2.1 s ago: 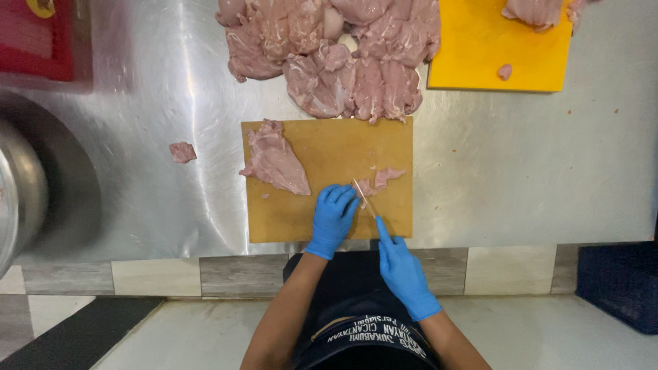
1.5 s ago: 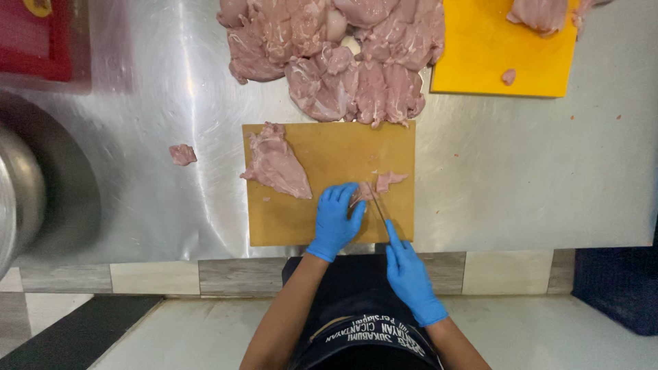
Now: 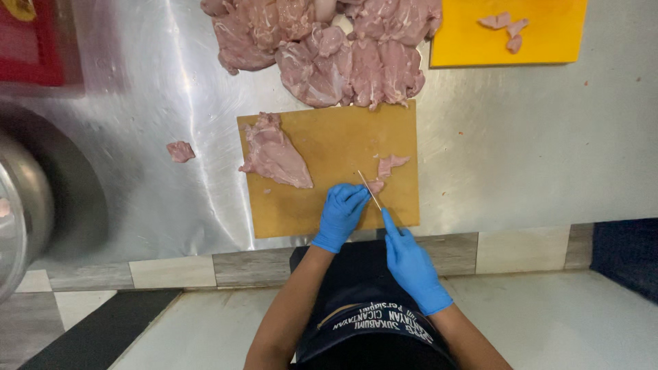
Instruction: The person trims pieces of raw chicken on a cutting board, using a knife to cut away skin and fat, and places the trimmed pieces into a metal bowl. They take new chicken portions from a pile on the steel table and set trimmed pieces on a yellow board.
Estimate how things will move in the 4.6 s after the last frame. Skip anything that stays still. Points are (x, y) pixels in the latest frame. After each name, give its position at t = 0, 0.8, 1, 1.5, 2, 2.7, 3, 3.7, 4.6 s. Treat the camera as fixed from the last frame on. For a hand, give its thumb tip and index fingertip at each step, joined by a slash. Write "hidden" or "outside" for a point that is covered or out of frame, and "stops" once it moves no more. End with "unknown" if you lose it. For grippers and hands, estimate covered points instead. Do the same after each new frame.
kitchen knife: (379, 208) (418, 221) (419, 216) (401, 210) (395, 200) (362, 189) (360, 184) (409, 226) (400, 193)
bunch of small chicken pieces: (380, 177) (382, 172) (382, 172) (376, 164) (372, 164) (373, 162) (372, 162) (382, 163) outside
left hand: (368, 199)/(366, 191) (365, 191)/(360, 172) (364, 187)/(359, 166) (355, 164)/(359, 160) (351, 168)/(353, 159) (348, 166)/(346, 156) (348, 163)/(348, 157) (368, 181)/(372, 146) outside
right hand: (387, 241)/(387, 211) (425, 252)/(427, 225) (424, 246)/(428, 219) (407, 241)/(410, 213) (396, 228)/(401, 200) (363, 223)/(371, 191) (360, 216)/(366, 184) (412, 262)/(418, 232) (403, 212)/(402, 181)

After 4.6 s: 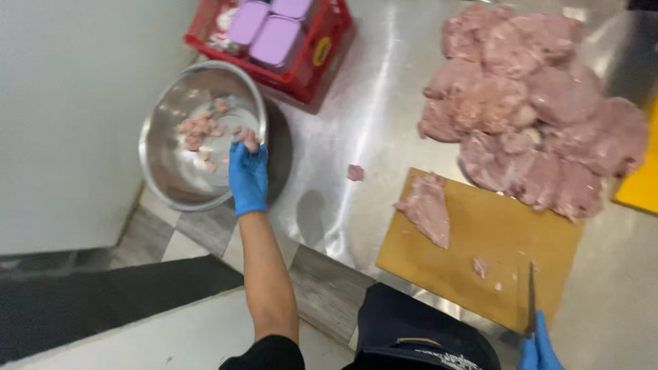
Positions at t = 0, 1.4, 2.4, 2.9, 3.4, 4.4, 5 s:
kitchen knife: (532, 308) (546, 335) hidden hidden hidden (506, 305) (487, 288)
large steel bowl: (204, 137) (204, 137) (200, 138) (213, 228) (356, 269) outside outside
small chicken chunk: (480, 267) (521, 261) hidden hidden hidden hidden hidden
left hand: (240, 150)/(239, 137) (508, 274)/(517, 244) (201, 190)/(210, 184) (173, 284)/(168, 278) unknown
right hand: (528, 330)/(539, 299) (533, 369)/(555, 346) unknown

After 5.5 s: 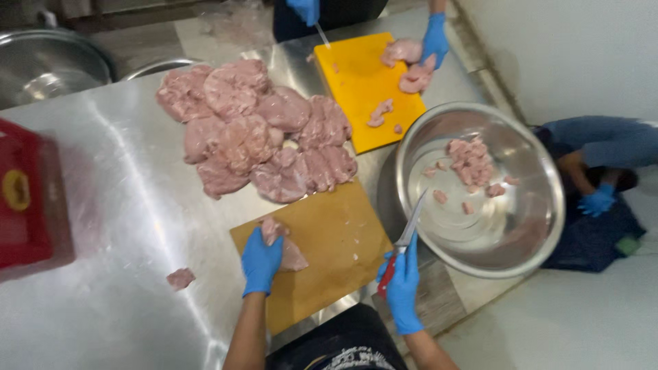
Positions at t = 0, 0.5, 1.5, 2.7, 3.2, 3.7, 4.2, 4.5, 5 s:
kitchen knife: (404, 239) (375, 264) (311, 267) (344, 295) (348, 301) (382, 314) (387, 290) (381, 283) (373, 280)
raw chicken breast fillet: (283, 245) (312, 240) (310, 239) (311, 238) (311, 238) (308, 239) (322, 240) stops
chicken trimming scrap: (181, 279) (181, 279) (181, 279) (178, 276) (104, 229) stops
left hand: (283, 233)/(266, 231) (300, 272)/(301, 253) (291, 276)/(290, 267) (186, 290)/(173, 272) (190, 226)/(187, 207) (321, 249)/(320, 246) (321, 248)/(313, 230) (307, 233)/(300, 231) (282, 218)/(266, 219)
right hand: (393, 258)/(404, 236) (380, 283)/(381, 258) (328, 294)/(317, 264) (362, 324)/(351, 297) (368, 328)/(358, 300) (400, 342)/(390, 314) (401, 316)/(394, 291) (397, 306)/(389, 283) (389, 304)/(381, 280)

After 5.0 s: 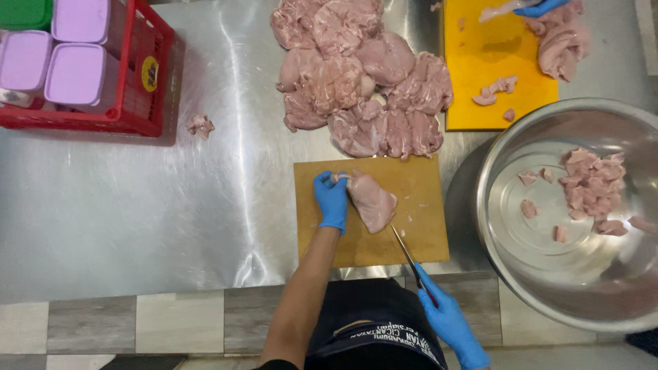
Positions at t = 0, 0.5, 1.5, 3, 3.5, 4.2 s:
kitchen knife: (412, 263) (383, 240) (348, 214) (405, 237) (412, 237) (402, 222)
raw chicken breast fillet: (371, 200) (372, 202) (371, 205) (379, 211) (368, 214) (374, 202)
left hand: (344, 169)/(330, 164) (343, 195)/(348, 186) (339, 201)/(341, 196) (377, 206)/(377, 186) (369, 217)/(369, 199) (367, 191)/(364, 176)
right hand: (419, 293)/(421, 266) (385, 270)/(391, 240) (337, 248)/(352, 217) (402, 273)/(412, 243) (410, 271)/(416, 241) (401, 254)/(406, 223)

